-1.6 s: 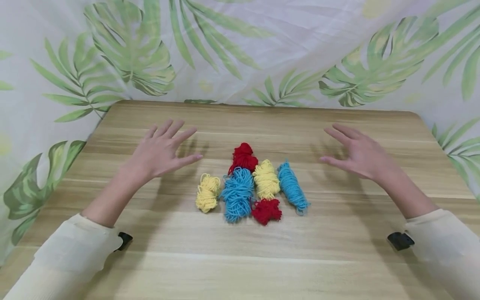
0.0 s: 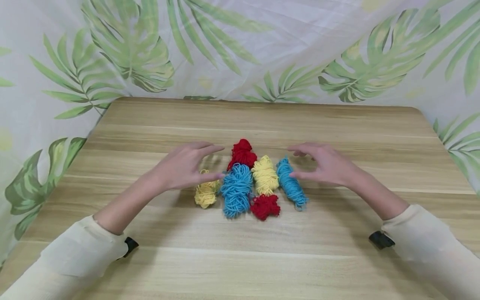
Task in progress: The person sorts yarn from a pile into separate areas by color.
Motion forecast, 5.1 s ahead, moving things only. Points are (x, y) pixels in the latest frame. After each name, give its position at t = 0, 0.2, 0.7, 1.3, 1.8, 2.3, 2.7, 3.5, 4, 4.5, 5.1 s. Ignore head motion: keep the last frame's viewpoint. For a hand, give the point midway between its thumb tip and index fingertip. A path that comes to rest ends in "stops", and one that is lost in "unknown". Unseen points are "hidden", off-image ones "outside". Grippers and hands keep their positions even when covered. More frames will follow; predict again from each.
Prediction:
left hand: (216, 162) (217, 161) (224, 155) (228, 149) (228, 145) (231, 142) (231, 141) (238, 152) (237, 152) (232, 149) (233, 151)
right hand: (280, 162) (277, 163) (275, 164) (270, 171) (266, 179) (265, 186) (264, 192) (263, 202) stops

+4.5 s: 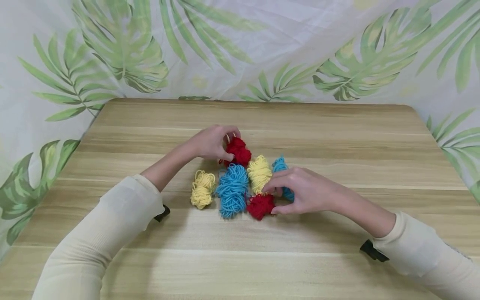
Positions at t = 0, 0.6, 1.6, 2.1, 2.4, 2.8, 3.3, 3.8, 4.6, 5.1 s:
larger red yarn bundle: (238, 152) (236, 151) (227, 147) (217, 143) (213, 142) (205, 140) (199, 137) (190, 138) (176, 136) (173, 135)
left hand: (227, 149) (228, 151) (219, 145) (209, 140) (204, 139) (197, 136) (192, 135) (181, 134) (168, 132) (164, 130)

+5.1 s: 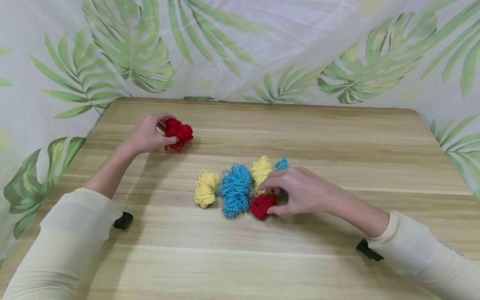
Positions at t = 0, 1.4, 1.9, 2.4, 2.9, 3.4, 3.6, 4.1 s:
larger red yarn bundle: (178, 134) (168, 130) (164, 130) (162, 131) (163, 132) stops
left hand: (170, 130) (158, 125) (155, 126) (153, 126) (154, 127) (155, 128) (154, 129) (152, 131)

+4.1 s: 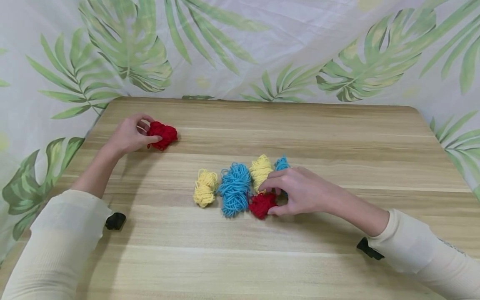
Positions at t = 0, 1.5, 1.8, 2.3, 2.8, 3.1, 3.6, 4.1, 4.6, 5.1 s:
smaller red yarn bundle: (263, 206) (263, 206) (263, 206) (263, 206) (263, 206) (263, 206) (264, 207) (266, 203) (260, 195) (253, 187)
left hand: (150, 131) (150, 133) (150, 130) (157, 127) (164, 130) (168, 133) (170, 134) (155, 132) (152, 134) (152, 135)
right hand: (256, 203) (257, 204) (257, 205) (257, 204) (257, 204) (257, 205) (259, 206) (263, 202) (256, 193) (249, 185)

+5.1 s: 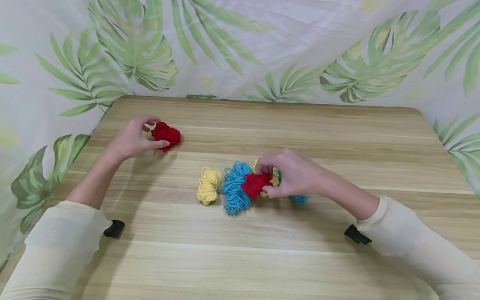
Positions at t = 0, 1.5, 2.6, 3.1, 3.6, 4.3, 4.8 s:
smaller red yarn bundle: (256, 185) (241, 168) (230, 149) (223, 143) (215, 141) (205, 133) (202, 129)
right hand: (252, 183) (238, 167) (227, 150) (220, 144) (212, 142) (201, 133) (199, 129)

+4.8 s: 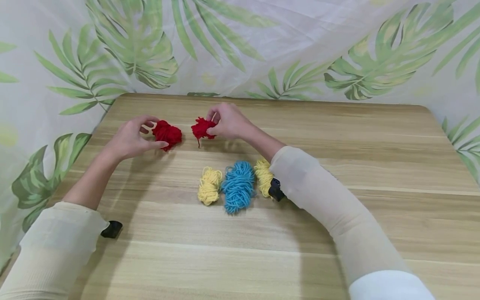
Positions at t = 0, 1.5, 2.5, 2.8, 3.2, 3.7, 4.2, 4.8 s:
smaller red yarn bundle: (203, 128) (192, 127) stops
left hand: (156, 134) (155, 133) (154, 134) (153, 134) (153, 134) (153, 132) (156, 132) (165, 131)
right hand: (200, 128) (190, 127) (188, 129) (186, 129) (187, 128) (196, 125) (205, 128) (215, 133)

